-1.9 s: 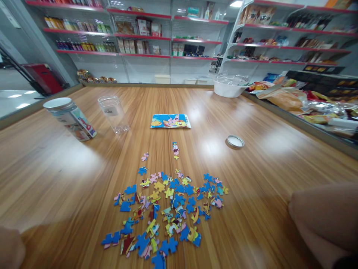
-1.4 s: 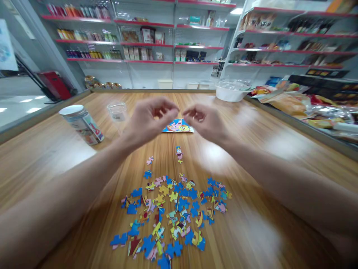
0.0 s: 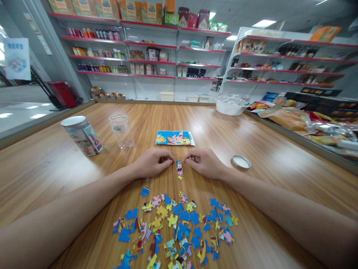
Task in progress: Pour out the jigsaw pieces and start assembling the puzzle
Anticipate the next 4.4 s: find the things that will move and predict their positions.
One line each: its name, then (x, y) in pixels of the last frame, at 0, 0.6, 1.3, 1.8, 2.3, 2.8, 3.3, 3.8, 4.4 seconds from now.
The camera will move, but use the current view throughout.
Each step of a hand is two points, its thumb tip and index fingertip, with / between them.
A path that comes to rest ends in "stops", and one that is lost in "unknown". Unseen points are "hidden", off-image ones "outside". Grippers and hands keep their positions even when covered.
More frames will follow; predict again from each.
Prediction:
pink jigsaw piece: (157, 200) (157, 200) (157, 200) (157, 200) (158, 200) (165, 199) (166, 200) (181, 160) (184, 164)
left hand: (171, 161)/(174, 163) (173, 163)/(175, 164) (170, 153)/(171, 149) (173, 166)/(177, 167) (174, 166)/(177, 166) (174, 166)/(177, 166) (174, 166)/(177, 166) (171, 165)/(176, 167) (168, 172)/(183, 176)
right hand: (187, 160)/(185, 163) (187, 160)/(184, 163) (185, 156)/(182, 148) (185, 175)/(177, 178) (165, 213)/(157, 204) (167, 201)/(161, 196) (171, 203)/(166, 198) (181, 160)/(182, 158) (185, 161)/(183, 161)

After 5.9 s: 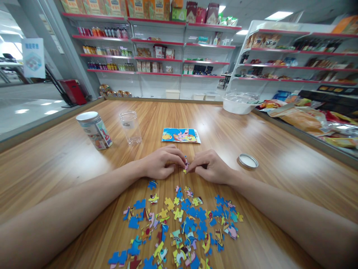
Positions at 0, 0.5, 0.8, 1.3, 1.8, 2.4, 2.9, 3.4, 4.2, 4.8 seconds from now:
pink jigsaw piece: (187, 166) (187, 166) (188, 166) (187, 165) (187, 166) (188, 163) (187, 161) (185, 159) (187, 159) (188, 158)
left hand: (173, 166)/(187, 171) (175, 167)/(189, 170) (176, 167)/(189, 170) (177, 167)/(189, 170) (177, 166)/(188, 170) (175, 166)/(188, 171) (175, 165)/(187, 169) (187, 165)/(186, 158) (186, 164)/(183, 158) (184, 160)/(183, 160)
right hand: (196, 166)/(186, 173) (196, 166)/(187, 173) (196, 166)/(187, 173) (197, 170)/(184, 175) (197, 168)/(186, 175) (194, 161)/(186, 162) (192, 157)/(185, 159) (186, 159)/(188, 154) (188, 159)/(187, 156) (189, 155)/(186, 154)

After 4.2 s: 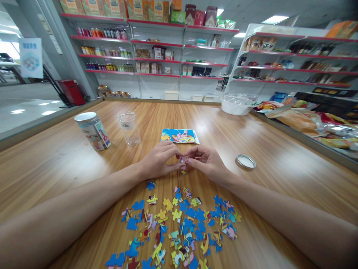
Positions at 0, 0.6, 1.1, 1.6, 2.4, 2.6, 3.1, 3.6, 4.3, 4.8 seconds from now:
pink jigsaw piece: (185, 160) (187, 158) (188, 162) (185, 158) (178, 157) (182, 158) (189, 160) (188, 163) stops
left hand: (185, 165)/(182, 159) (183, 161)/(182, 161) (173, 164)/(187, 172) (185, 167)/(187, 158) (178, 155)/(184, 155) (180, 156)/(185, 153) (175, 162)/(187, 170) stops

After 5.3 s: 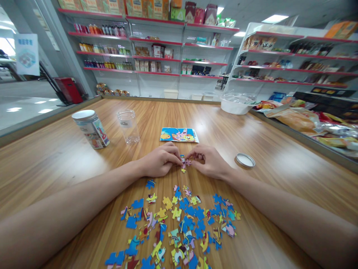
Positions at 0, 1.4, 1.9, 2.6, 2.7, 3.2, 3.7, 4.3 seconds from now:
pink jigsaw piece: (188, 162) (189, 159) (195, 180) (205, 202) stops
left hand: (173, 161)/(186, 168) (173, 162)/(187, 168) (173, 162)/(186, 169) (173, 162)/(187, 169) (174, 162)/(186, 169) (174, 162)/(186, 169) (174, 162)/(185, 169) (175, 157)/(186, 160)
right hand: (193, 161)/(187, 160) (189, 156)/(188, 157) (192, 175)/(193, 178) (189, 194)/(184, 193) (189, 194)/(185, 193) (193, 199)/(190, 193) (183, 199)/(171, 195) (189, 149)/(194, 156)

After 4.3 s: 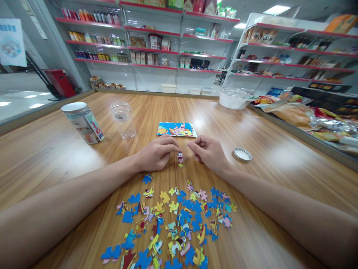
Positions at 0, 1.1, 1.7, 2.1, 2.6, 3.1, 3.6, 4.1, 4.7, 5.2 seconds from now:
blue jigsaw piece with pink edge: hidden (180, 155) (182, 150) (187, 155) (186, 159) (185, 158) (185, 157) (182, 152) (177, 147) (181, 149)
left hand: (172, 152)/(184, 155) (178, 151)/(179, 155) (180, 151)/(180, 152) (178, 159)/(184, 164) (178, 159)/(184, 163) (178, 159)/(184, 163) (177, 159)/(183, 163) (181, 156)/(179, 159) (175, 144)/(174, 149) (178, 147)/(175, 153)
right hand: (186, 144)/(192, 150) (180, 155)/(186, 152) (185, 147)/(184, 151) (187, 151)/(192, 156) (186, 154)/(192, 158) (186, 160)/(183, 156) (185, 161)/(184, 156) (185, 150)/(188, 151) (184, 150)/(183, 151) (183, 150)/(182, 152)

